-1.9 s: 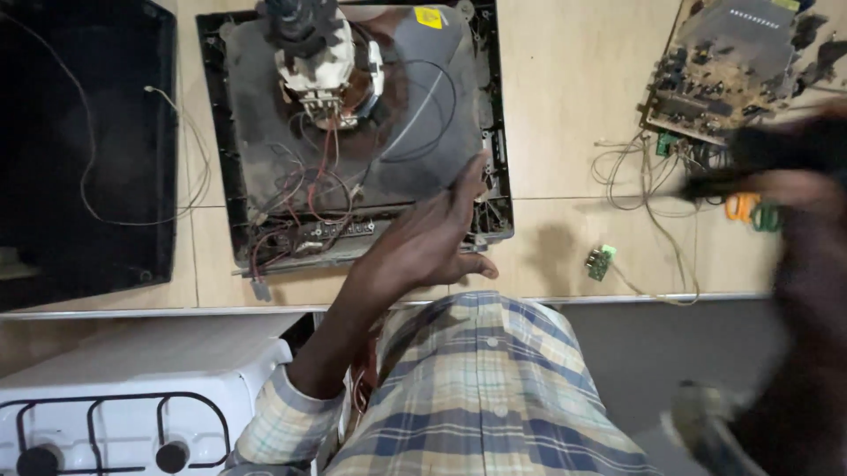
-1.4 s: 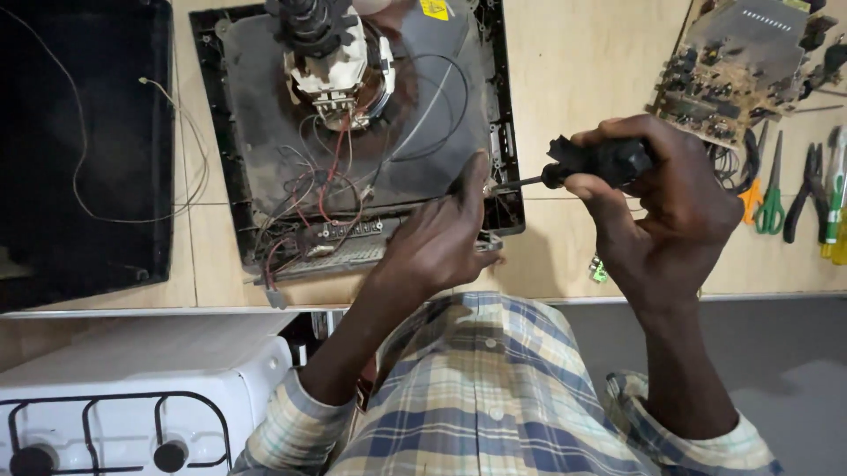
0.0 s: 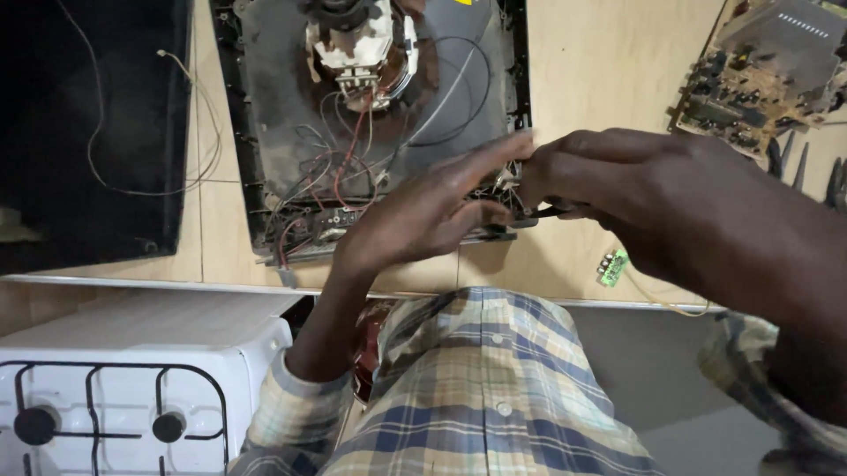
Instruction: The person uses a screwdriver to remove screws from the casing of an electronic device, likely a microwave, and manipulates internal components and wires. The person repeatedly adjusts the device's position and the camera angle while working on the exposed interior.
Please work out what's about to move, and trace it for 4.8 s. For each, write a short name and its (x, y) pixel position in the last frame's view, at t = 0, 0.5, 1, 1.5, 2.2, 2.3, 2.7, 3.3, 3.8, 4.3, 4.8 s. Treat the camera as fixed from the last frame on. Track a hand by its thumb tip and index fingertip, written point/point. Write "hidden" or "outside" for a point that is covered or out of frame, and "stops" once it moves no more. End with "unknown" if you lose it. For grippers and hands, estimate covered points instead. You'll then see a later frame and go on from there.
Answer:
black-handled screwdriver: (556, 205) (603, 147) (540, 178) (534, 202) (541, 216) (540, 224) (539, 223) (539, 228) (532, 202) (494, 268) (501, 276)
left hand: (506, 218)/(531, 142) (552, 173)/(573, 155) (550, 211)/(526, 178) (505, 210)/(539, 174) (527, 259)/(532, 217) (515, 247)/(530, 215) (512, 224)/(537, 208) (531, 233)/(544, 189) (527, 227)/(491, 213) (482, 263)/(503, 244) (491, 268)/(510, 234)
right hand: (614, 209)/(522, 199) (560, 163)/(616, 119) (543, 197)/(526, 157) (524, 228)/(538, 182) (491, 244)/(552, 201) (501, 237)/(556, 201) (541, 270)/(506, 234) (518, 269)/(504, 207) (507, 223)/(541, 183) (537, 285)/(460, 255) (495, 332)/(485, 283)

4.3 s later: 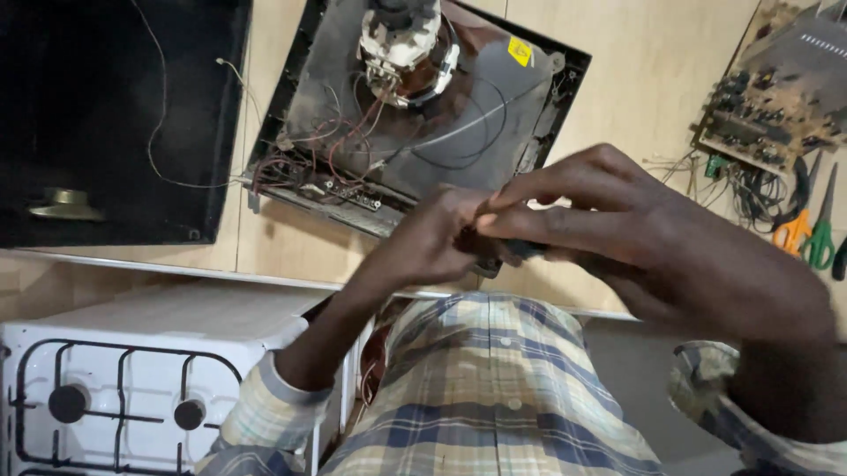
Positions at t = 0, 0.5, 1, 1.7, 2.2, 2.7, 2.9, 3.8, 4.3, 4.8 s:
black-handled screwdriver: (519, 246) (526, 248) (521, 250) (521, 251) (506, 232) (514, 224) (497, 222) (501, 248) (500, 236) (529, 241)
left hand: (507, 249)/(528, 231) (516, 248)/(535, 217) (522, 255)/(524, 227) (525, 248)/(516, 230) (510, 256)/(527, 203) (504, 247)/(520, 191) (507, 248)/(512, 209) (520, 262)/(539, 219) (513, 253)/(534, 216) (497, 245)/(526, 211)
right hand: (560, 254)/(491, 219) (519, 291)/(513, 242) (522, 287)/(509, 207) (534, 296)/(514, 215) (529, 241)/(488, 217) (509, 249)/(497, 207) (531, 257)/(481, 219) (519, 282)/(490, 235) (491, 281)/(508, 197) (533, 278)/(503, 214)

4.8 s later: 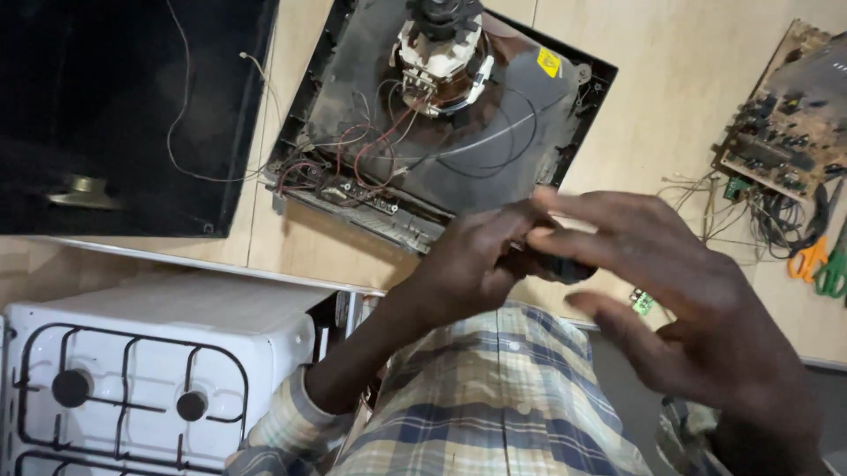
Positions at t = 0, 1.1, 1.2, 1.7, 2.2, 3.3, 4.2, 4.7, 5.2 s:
black-handled screwdriver: (559, 262) (550, 240) (545, 244) (540, 237) (445, 248) (436, 194) (568, 210) (577, 192) (731, 150)
small screw: hidden hidden hidden hidden hidden (572, 237) (781, 286) stops
left hand: (521, 261)/(554, 229) (558, 257)/(541, 229) (554, 262)/(550, 212) (534, 274)/(562, 222) (497, 250)/(490, 228) (476, 226)/(456, 186) (582, 236)/(581, 198) (586, 226)/(599, 165) (623, 222)/(669, 128)
right hand: (566, 302)/(539, 236) (542, 287)/(555, 244) (554, 276)/(555, 243) (562, 263)/(529, 236) (511, 251)/(522, 226) (586, 240)/(570, 237) (581, 241)/(589, 199) (554, 217)/(564, 174) (671, 206)/(702, 185)

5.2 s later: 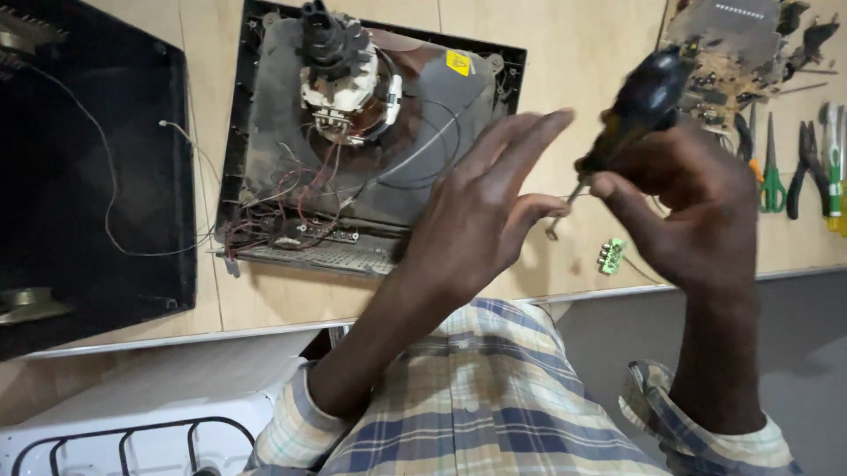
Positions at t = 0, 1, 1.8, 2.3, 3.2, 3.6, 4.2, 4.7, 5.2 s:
black-handled screwdriver: (625, 122) outside (764, 82) (607, 154) (576, 193) (518, 235) (505, 235) (502, 227) (505, 196)
CRT tube in black frame: (368, 145) (368, 145) (376, 164) (353, 172) (355, 172) (352, 173) (333, 171) stops
small metal washer: (552, 234) hidden hidden hidden hidden (661, 243) hidden hidden hidden
left hand: (554, 207)/(565, 116) (690, 220)/(705, 207) (415, 285)/(429, 267) (278, 265)/(299, 233) (262, 260)/(289, 226) (258, 262)/(289, 230) (323, 269)/(317, 243) (490, 219)/(522, 196) (484, 203)/(517, 201)
right hand: (589, 184)/(610, 158) outside (743, 72)/(781, 59) (558, 157)/(571, 156) (531, 204)/(550, 192) (500, 257)/(501, 236) (494, 272)/(531, 216) (515, 269)/(519, 238) (570, 201)/(486, 225)

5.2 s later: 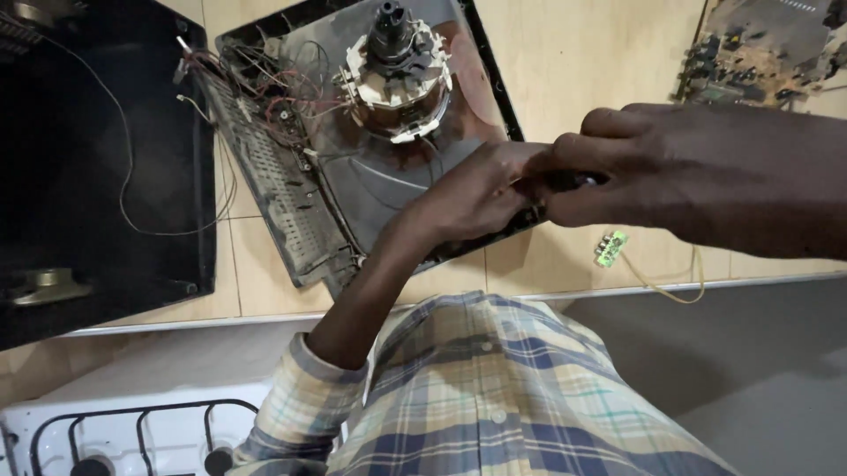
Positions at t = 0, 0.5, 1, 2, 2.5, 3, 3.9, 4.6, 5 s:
black-handled screwdriver: (562, 182) (565, 200) (564, 197) (587, 187) (551, 195) (576, 214) (560, 205) (596, 190) (541, 201)
left hand: (537, 189)/(574, 188) (547, 201)/(567, 198) (561, 203)/(599, 197) (558, 199)/(596, 184) (541, 205)/(542, 211) (580, 213)/(590, 202) (558, 208)/(571, 205) (558, 210)/(559, 214) (565, 214)/(573, 211)
right hand: (636, 189)/(544, 212) (590, 232)/(575, 207) (669, 182)/(569, 208) (594, 218)/(592, 187) (627, 198)/(548, 205) (629, 188)/(623, 194) (603, 202)/(608, 182) (547, 191)/(615, 154) (564, 220)/(579, 195)

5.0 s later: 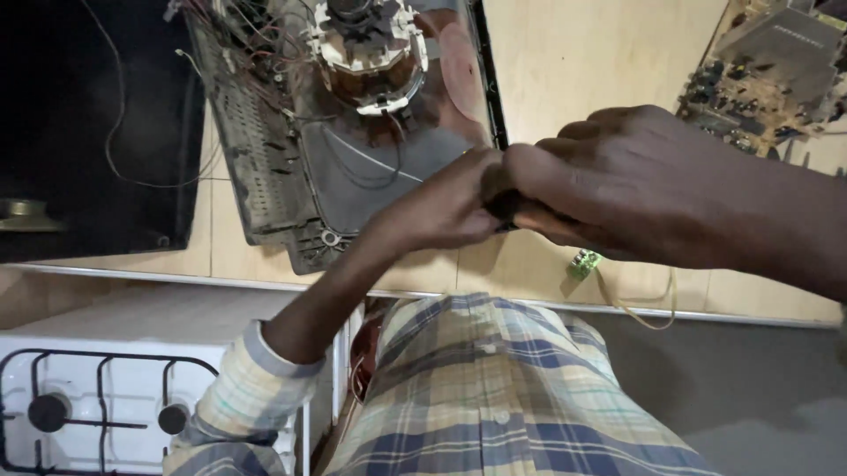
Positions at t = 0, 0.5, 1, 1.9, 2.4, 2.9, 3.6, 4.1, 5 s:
black-handled screwdriver: (506, 198) (572, 208) (533, 222) (554, 191) (567, 178) (540, 160) (516, 180) (556, 197) (550, 180)
left hand: (531, 216)/(539, 214) (559, 209)/(583, 191) (530, 221)/(555, 220) (541, 192)/(564, 181) (548, 202)/(573, 158) (520, 199)/(563, 139) (542, 210)/(561, 164) (549, 209)/(573, 202) (534, 208)/(536, 210)
right hand: (523, 218)/(541, 195) (552, 219)/(604, 195) (566, 240)/(573, 211) (555, 210)/(565, 185) (677, 143)/(608, 200) (581, 109)/(547, 172) (594, 146)/(553, 198) (670, 163)/(615, 181) (596, 97)/(558, 162)

